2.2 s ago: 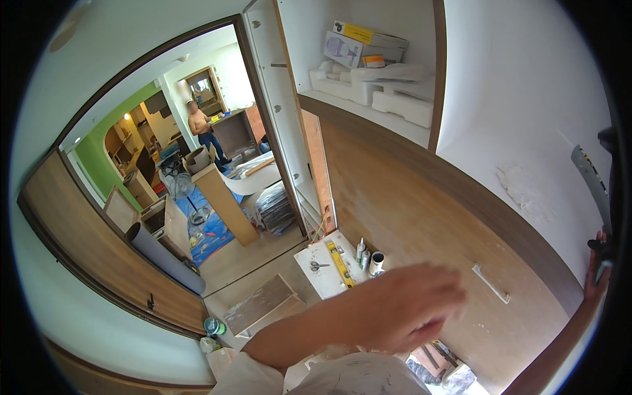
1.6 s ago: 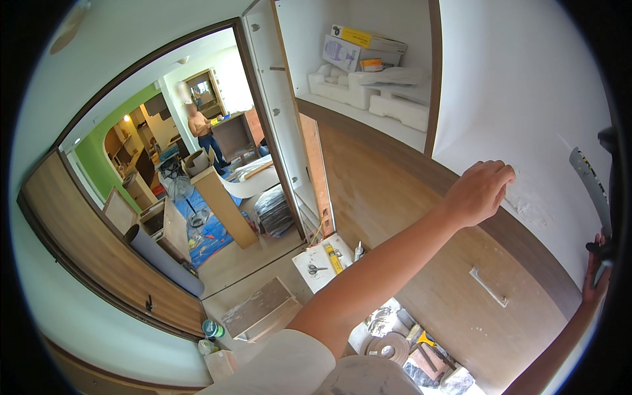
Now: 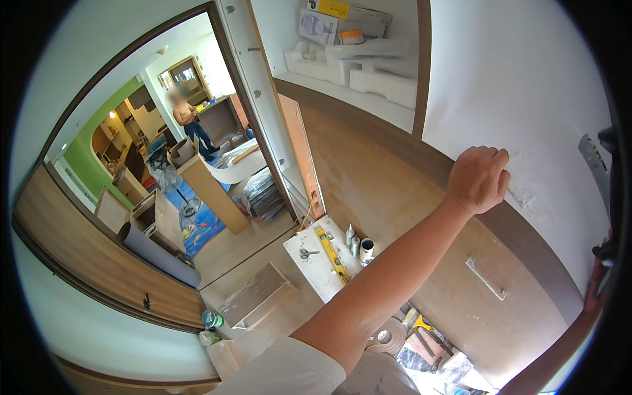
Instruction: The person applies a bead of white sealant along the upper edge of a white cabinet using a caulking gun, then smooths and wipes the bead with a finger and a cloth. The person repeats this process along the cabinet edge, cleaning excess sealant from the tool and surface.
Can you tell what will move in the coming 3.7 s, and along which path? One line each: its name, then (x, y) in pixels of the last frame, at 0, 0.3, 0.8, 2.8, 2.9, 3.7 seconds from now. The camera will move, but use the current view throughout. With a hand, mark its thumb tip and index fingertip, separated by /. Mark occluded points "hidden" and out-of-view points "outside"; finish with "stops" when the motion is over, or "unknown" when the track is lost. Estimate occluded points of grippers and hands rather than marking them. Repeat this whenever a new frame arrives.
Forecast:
left hand: (500, 168)/(495, 171) (498, 168)/(494, 171) (491, 164)/(487, 169) (487, 162)/(483, 167) stops

